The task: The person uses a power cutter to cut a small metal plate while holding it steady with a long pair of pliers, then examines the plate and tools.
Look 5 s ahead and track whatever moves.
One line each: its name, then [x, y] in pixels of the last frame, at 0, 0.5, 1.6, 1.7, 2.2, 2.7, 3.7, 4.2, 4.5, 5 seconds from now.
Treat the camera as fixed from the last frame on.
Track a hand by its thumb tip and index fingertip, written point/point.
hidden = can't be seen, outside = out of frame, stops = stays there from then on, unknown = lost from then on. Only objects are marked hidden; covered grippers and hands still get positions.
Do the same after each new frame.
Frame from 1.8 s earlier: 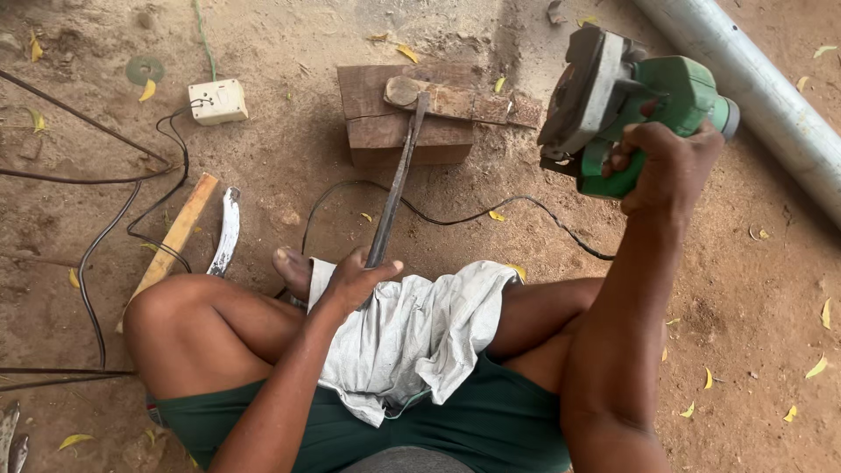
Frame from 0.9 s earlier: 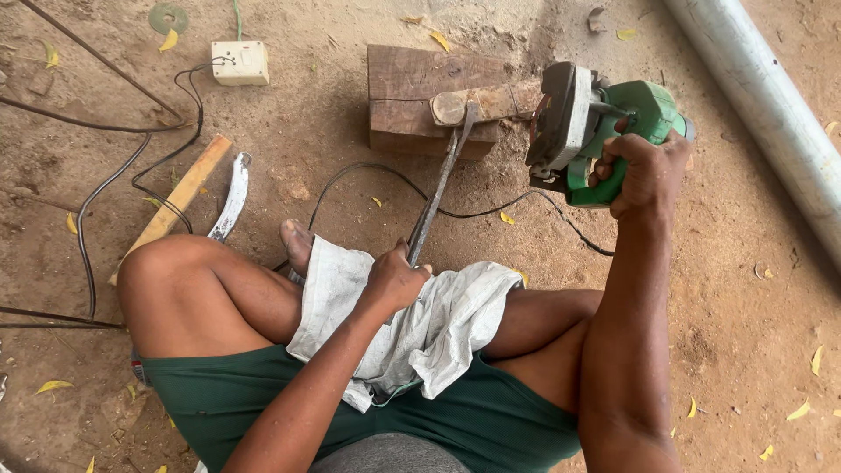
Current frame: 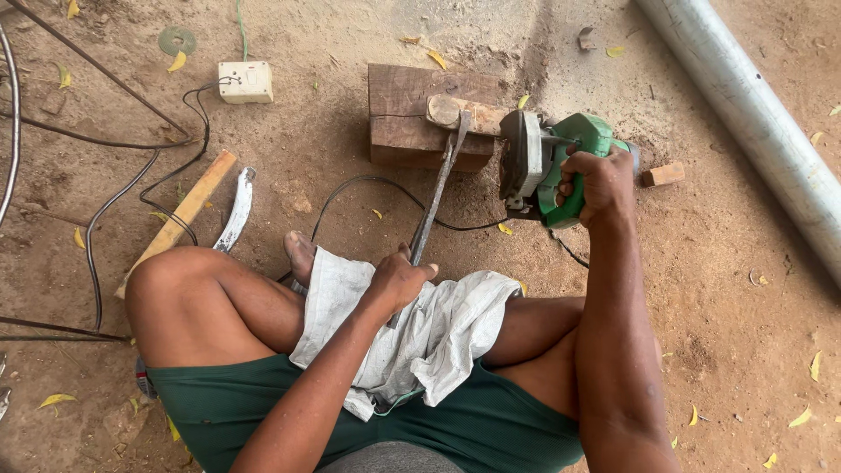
green power cutter: [560, 166] [573, 148] [553, 154] [552, 153] [550, 141] [550, 133] [552, 120] [551, 118] [551, 118] [555, 125]
left hand: [433, 268]/[402, 248] [420, 272]/[404, 257] [418, 269]/[402, 256] [418, 269]/[401, 253] [420, 276]/[401, 254] [422, 277]/[402, 257] [419, 277]/[404, 257] [418, 276]/[402, 253] [417, 275]/[404, 256] [419, 269]/[406, 253]
right hand: [567, 164]/[572, 154] [587, 149]/[591, 140] [574, 161]/[576, 151] [572, 163]/[575, 150] [572, 154]/[578, 143] [569, 147]/[576, 142] [566, 127]/[571, 124] [562, 126]/[565, 122] [562, 126]/[564, 124] [571, 129]/[573, 124]

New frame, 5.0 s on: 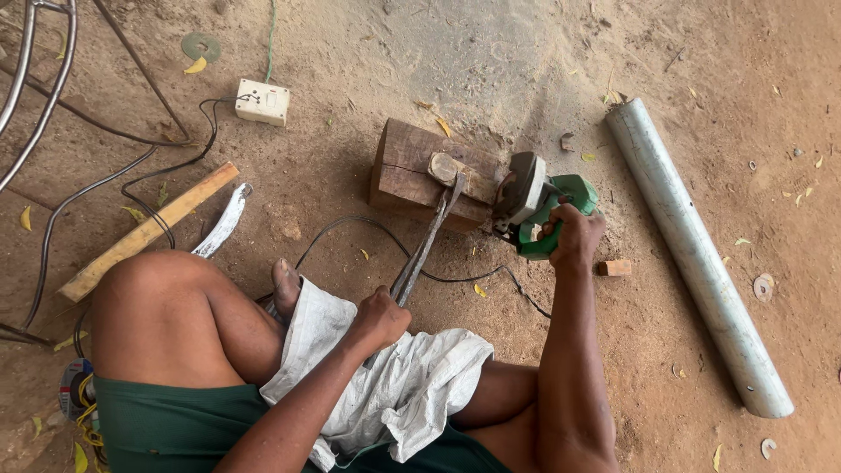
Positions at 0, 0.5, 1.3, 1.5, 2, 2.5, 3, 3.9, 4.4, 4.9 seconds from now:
long metal pliers: [423, 246] [421, 242] [396, 241] [388, 240] [381, 226] [392, 265] [390, 259] [423, 280] [431, 280] [436, 283]
small rusty metal plate: [461, 177] [455, 173] [458, 169] [458, 169] [460, 169] [460, 181] [459, 177] [478, 198] stops
left hand: [394, 313]/[380, 295] [393, 312]/[380, 300] [371, 319]/[375, 285] [365, 307]/[372, 271] [360, 276]/[363, 259] [370, 340]/[378, 318] [390, 320]/[384, 302] [408, 347]/[412, 316] [417, 358]/[397, 302] [419, 360]/[398, 306]
right hand: [555, 210]/[556, 206] [568, 213]/[568, 199] [563, 210]/[564, 202] [564, 213]/[565, 204] [563, 218]/[565, 208] [554, 217]/[555, 210] [573, 215]/[576, 206] [577, 214]/[577, 204] [572, 209]/[571, 198] [573, 204]/[572, 195]

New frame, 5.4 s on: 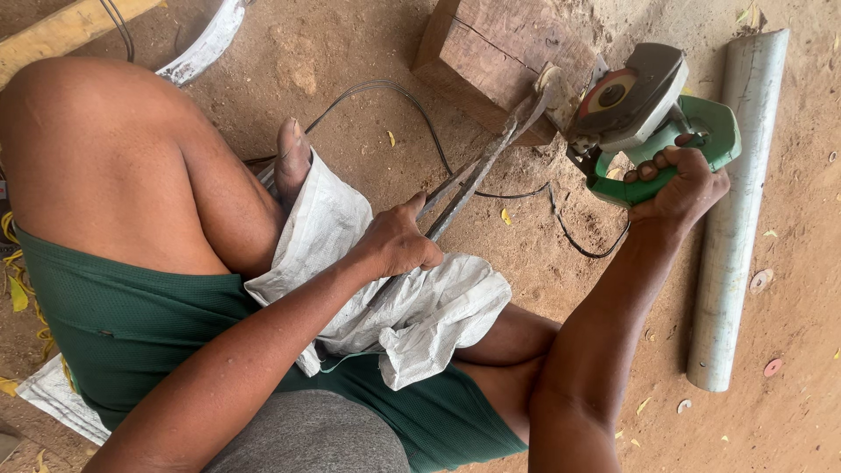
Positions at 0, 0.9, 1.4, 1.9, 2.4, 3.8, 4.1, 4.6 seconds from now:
green power cutter: [649, 122] [650, 120] [650, 118] [651, 119] [639, 139] [643, 131] [638, 142] [631, 148]
right hand: [675, 150]/[678, 138] [676, 146]/[679, 136] [673, 143]/[678, 136] [673, 144]/[679, 133] [665, 160]/[668, 151] [666, 157]/[668, 156] [663, 167]/[665, 162] [656, 170]/[659, 164]

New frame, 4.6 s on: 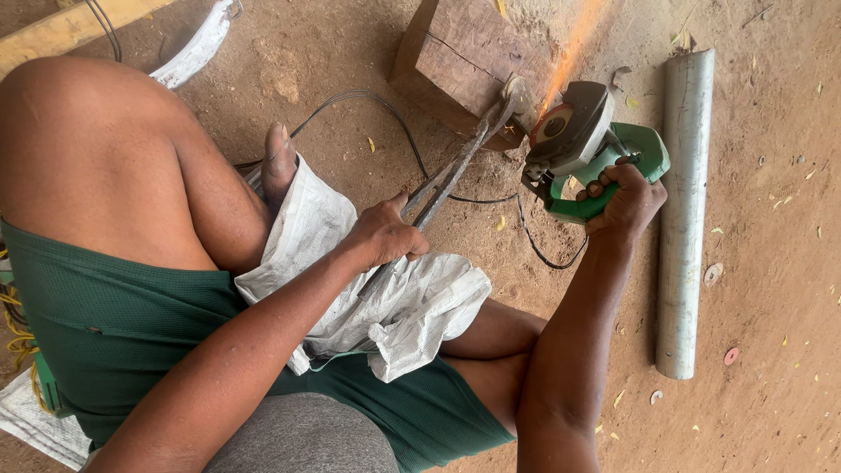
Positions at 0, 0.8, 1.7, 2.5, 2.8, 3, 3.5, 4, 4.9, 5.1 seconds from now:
green power cutter: [591, 150] [605, 136] [601, 150] [613, 145] [615, 140] [615, 138] [609, 130] [612, 131] [586, 147] [583, 146]
long metal pliers: [442, 183] [443, 188] [445, 176] [447, 172] [446, 171] [446, 172] [447, 171] [440, 178] [439, 166] [437, 167]
small rusty metal plate: [522, 102] [528, 106] [533, 97] [541, 95] [539, 95] [539, 94] [535, 96] [533, 99] [522, 93] [520, 95]
left hand: [407, 257]/[391, 195] [410, 261]/[396, 198] [412, 241]/[422, 211] [409, 240]/[421, 193] [409, 241]/[420, 196] [409, 243]/[417, 193] [408, 244]/[420, 215] [402, 249]/[406, 224] [404, 231]/[403, 213] [400, 232]/[387, 180]
right hand: [613, 169]/[616, 163] [627, 156]/[629, 153] [615, 161]/[618, 159] [623, 165]/[623, 163] [626, 159]/[630, 156] [627, 155]/[630, 153] [622, 148]/[624, 141] [625, 144]/[628, 141] [600, 164]/[607, 162] [600, 164]/[606, 163]

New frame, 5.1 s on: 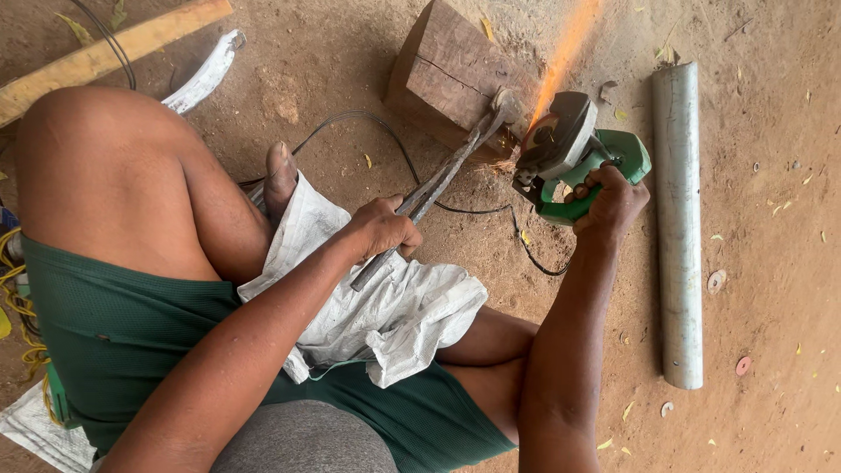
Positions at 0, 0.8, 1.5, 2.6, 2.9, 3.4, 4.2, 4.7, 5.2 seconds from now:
green power cutter: [577, 155] [582, 143] [591, 137] [589, 159] [600, 147] [604, 135] [589, 168] [676, 173] [698, 266]
long metal pliers: [435, 185] [431, 188] [429, 188] [424, 177] [422, 180] [420, 178] [421, 159] [414, 184] [425, 112]
small rusty metal plate: [510, 110] [510, 112] [517, 111] [527, 116] [531, 117] [529, 112] [534, 99] [541, 123] [496, 72]
left hand: [401, 251]/[387, 202] [396, 251]/[389, 202] [395, 249]/[389, 208] [384, 224]/[394, 205] [381, 227]/[392, 199] [379, 224]/[383, 182] [384, 207]/[383, 164] [378, 238]/[394, 191] [415, 155]/[424, 140]
right hand: [596, 171]/[601, 169] [602, 159]/[605, 161] [610, 154]/[612, 155] [603, 177]/[608, 172] [612, 163]/[618, 159] [615, 151]/[617, 149] [603, 178]/[612, 174] [693, 193]/[695, 184] [708, 299]/[717, 286]

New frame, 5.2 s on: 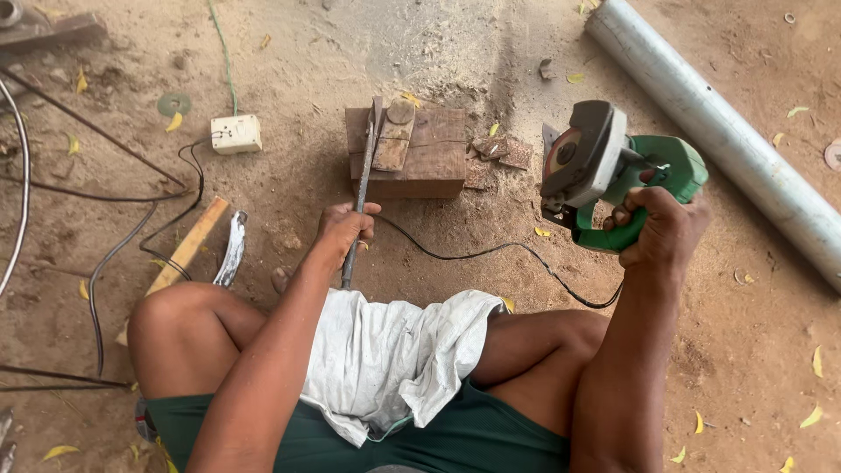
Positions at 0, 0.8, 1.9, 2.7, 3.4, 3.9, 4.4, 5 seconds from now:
green power cutter: [615, 173] [627, 177] [600, 181] [516, 141] [499, 164] [494, 163] [497, 165] [505, 148]
long metal pliers: [363, 191] [377, 265] [373, 228] [428, 239] [435, 236] stops
small rusty metal plate: [394, 135] [413, 131] [466, 140] [454, 166] [450, 162] [445, 164] [451, 169] [457, 169]
left hand: [370, 222]/[377, 208] [373, 324]/[385, 311] [333, 294]/[337, 275] [426, 314]/[414, 285] [428, 305]/[414, 281] [428, 307]/[412, 281] [429, 306]/[416, 287] [429, 307]/[413, 281]
right hand: [643, 195]/[648, 178] [651, 189]/[654, 177] [622, 194]/[632, 179] [539, 154]/[541, 141] [523, 174]/[522, 164] [516, 171]/[518, 161] [518, 175]/[519, 164] [520, 159]/[521, 149]

